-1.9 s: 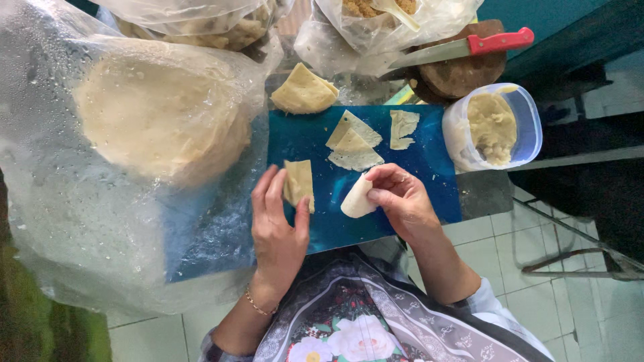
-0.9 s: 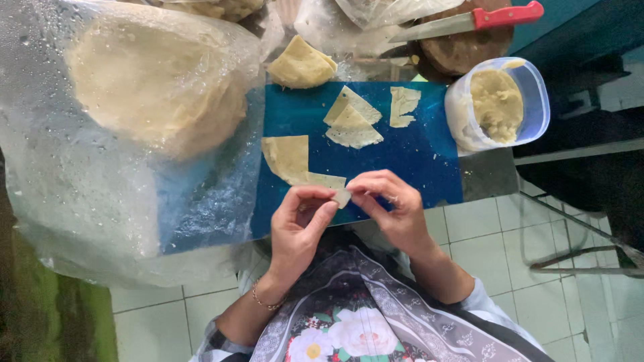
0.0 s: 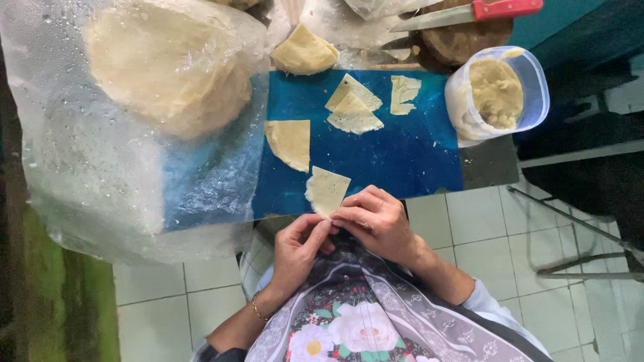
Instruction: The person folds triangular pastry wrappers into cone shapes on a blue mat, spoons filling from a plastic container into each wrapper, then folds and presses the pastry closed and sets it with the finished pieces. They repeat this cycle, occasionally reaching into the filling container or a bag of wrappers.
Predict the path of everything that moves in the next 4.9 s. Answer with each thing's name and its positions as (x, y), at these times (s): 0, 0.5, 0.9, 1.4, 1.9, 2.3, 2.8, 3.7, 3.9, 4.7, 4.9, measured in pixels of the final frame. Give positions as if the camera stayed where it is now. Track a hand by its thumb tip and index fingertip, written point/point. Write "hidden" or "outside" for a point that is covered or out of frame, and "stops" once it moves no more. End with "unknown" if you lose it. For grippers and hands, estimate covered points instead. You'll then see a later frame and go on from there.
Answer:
triangular pastry wrapper: (327, 191) (326, 194) (327, 197) (345, 246) (347, 235) (363, 176) (356, 119) (354, 127) stops
triangular pastry wrapper: (290, 143) (290, 143) (290, 143) (290, 143) (290, 143) (290, 143) (290, 143) (303, 143) (329, 162) (341, 186) (340, 183)
triangular pastry wrapper: hidden hidden hidden hidden hidden hidden hidden hidden hidden (349, 191) (358, 178)
left hand: (325, 225)/(331, 225) (325, 228)/(329, 228) (324, 227)/(327, 227) (341, 239)/(338, 235) (329, 233)/(340, 236) (340, 187)/(345, 181) (330, 149)/(333, 141) (301, 145)/(291, 139) (332, 169)/(324, 158) (337, 191)/(337, 189) (317, 184)/(321, 181)
right hand: (338, 222)/(338, 213) (336, 230)/(339, 217) (342, 223)/(343, 216) (362, 226)/(351, 220) (364, 218)/(358, 220) (384, 177)/(381, 170) (378, 150)/(368, 138) (374, 156)/(376, 141) (343, 186)/(350, 166) (357, 192)/(355, 182) (375, 175)/(372, 168)

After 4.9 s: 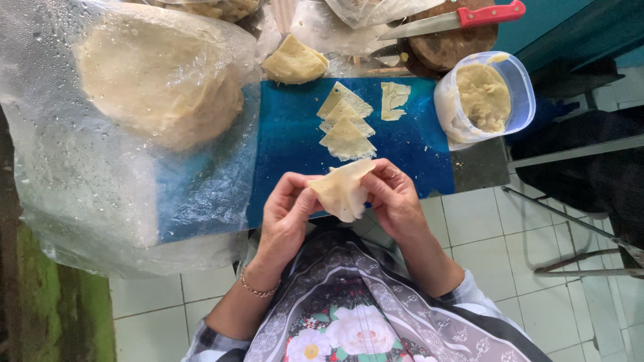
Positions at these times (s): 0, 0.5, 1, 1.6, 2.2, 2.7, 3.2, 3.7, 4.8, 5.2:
triangular pastry wrapper: (334, 189) (306, 190) (317, 196) (341, 197) (348, 182) (352, 172) stops
triangular pastry wrapper: (351, 184) (388, 148) (345, 154) (346, 149) stops
left hand: (311, 191)/(315, 188) (280, 190)/(284, 188) (292, 193)/(295, 190) (332, 200)/(321, 184) (339, 196)/(342, 177) (349, 194)/(346, 185) stops
right hand: (369, 180)/(365, 173) (390, 147)/(392, 143) (343, 174)/(345, 159) (358, 185)/(357, 179) (346, 167)/(348, 160) (410, 142)/(426, 111) (471, 139)/(482, 130) (462, 137)/(468, 129) (377, 145)/(336, 145) (381, 101)/(335, 107)

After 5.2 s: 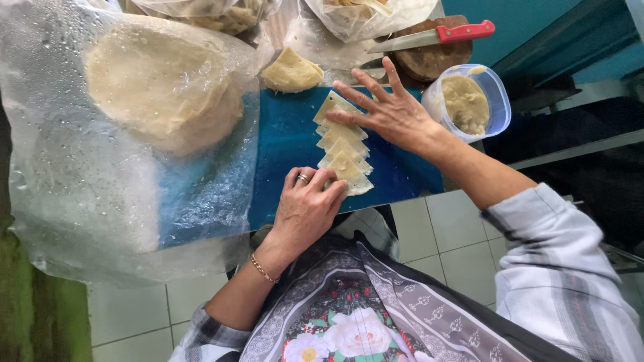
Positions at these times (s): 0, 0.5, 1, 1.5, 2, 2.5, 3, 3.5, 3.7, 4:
left hand: (344, 192)/(341, 189) (339, 191)/(340, 187) (329, 183)/(335, 180) (335, 192)/(340, 186) (334, 195)/(340, 188) stops
right hand: (370, 110)/(328, 116) (374, 99)/(322, 87) (354, 77)/(334, 53) (444, 135)/(449, 129) (442, 137)/(460, 126) (356, 114)/(332, 95) (352, 107)/(334, 94) (362, 103)/(339, 87) (373, 131)/(347, 117) (381, 178)/(359, 165)

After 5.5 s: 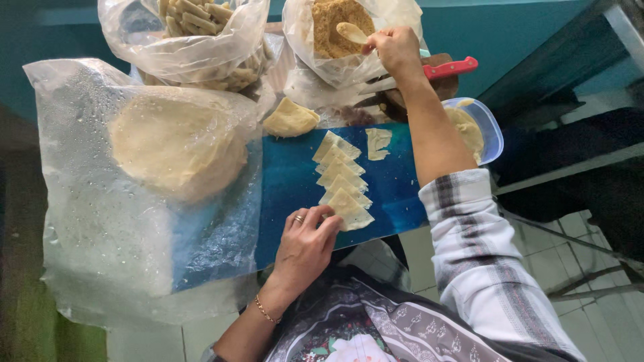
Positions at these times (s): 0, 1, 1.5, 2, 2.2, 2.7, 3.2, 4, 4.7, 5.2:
small white plastic spoon: (354, 34) (357, 208) (372, 138) hidden hidden hidden hidden hidden hidden hidden
left hand: (333, 230)/(337, 221) (334, 232)/(347, 215) (322, 222)/(322, 213) (329, 224)/(320, 220) (329, 224)/(317, 219) (336, 223)/(328, 219) (338, 229)/(336, 220) (332, 243)/(338, 224) (336, 223)/(335, 218) (339, 220)/(336, 218)
right hand: (370, 38)/(365, 47) (372, 212)/(373, 206) (396, 141)/(388, 146) (349, 57)/(350, 46) (370, 155)/(372, 147) (364, 222)/(370, 213) (357, 224)/(370, 214) (353, 242)/(351, 222) (351, 233)/(348, 221) (346, 219)/(353, 211)

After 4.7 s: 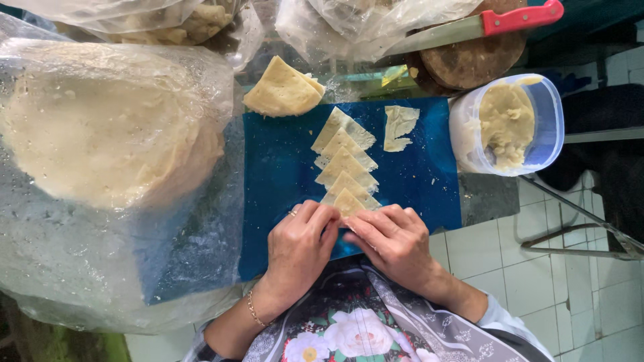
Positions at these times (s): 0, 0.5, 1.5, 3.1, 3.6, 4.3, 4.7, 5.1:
small white plastic spoon: hidden hidden hidden hidden outside (387, 108) (365, 192) (367, 198)
left hand: (335, 222)/(334, 219) (339, 219)/(336, 218) (339, 216)/(339, 211) (328, 229)/(338, 215) (329, 224)/(336, 216) (323, 215)/(323, 204) (332, 217)/(346, 195) (335, 223)/(350, 201)
right hand: (351, 232)/(349, 221) (347, 214)/(356, 208) (351, 210)/(356, 204) outside outside (430, 111)/(422, 116) (392, 198)/(392, 190) (399, 207)/(393, 195)

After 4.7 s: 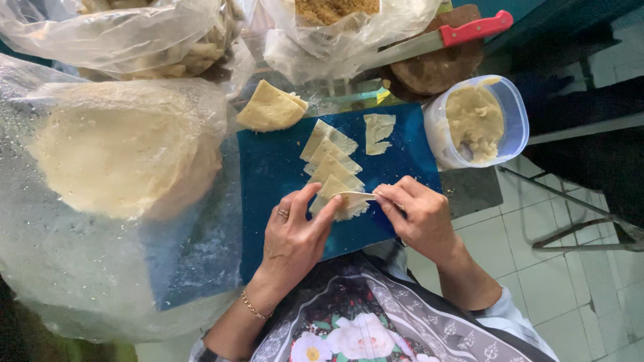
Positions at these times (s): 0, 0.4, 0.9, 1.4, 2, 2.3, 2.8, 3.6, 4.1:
triangular pastry wrapper: (339, 198) (339, 198) (339, 198) (339, 198) (340, 200) (341, 198) (340, 199) (337, 192) (335, 213)
small white plastic spoon: (355, 195) (357, 200) (373, 158) hidden hidden hidden hidden hidden hidden
left hand: (326, 220)/(336, 198) (330, 227)/(341, 204) (315, 214)/(310, 200) (322, 210)/(313, 208) (328, 219)/(323, 207) (331, 221)/(328, 205) (335, 225)/(333, 214) (323, 225)/(332, 208) (328, 231)/(330, 224)
right hand: (380, 198)/(379, 190) (388, 206)/(380, 195) (408, 150)/(402, 155) (353, 26)/outside (360, 212)/(368, 203) (361, 211)/(369, 194) (352, 216)/(357, 207) (343, 215)/(339, 204) (342, 227)/(347, 221)

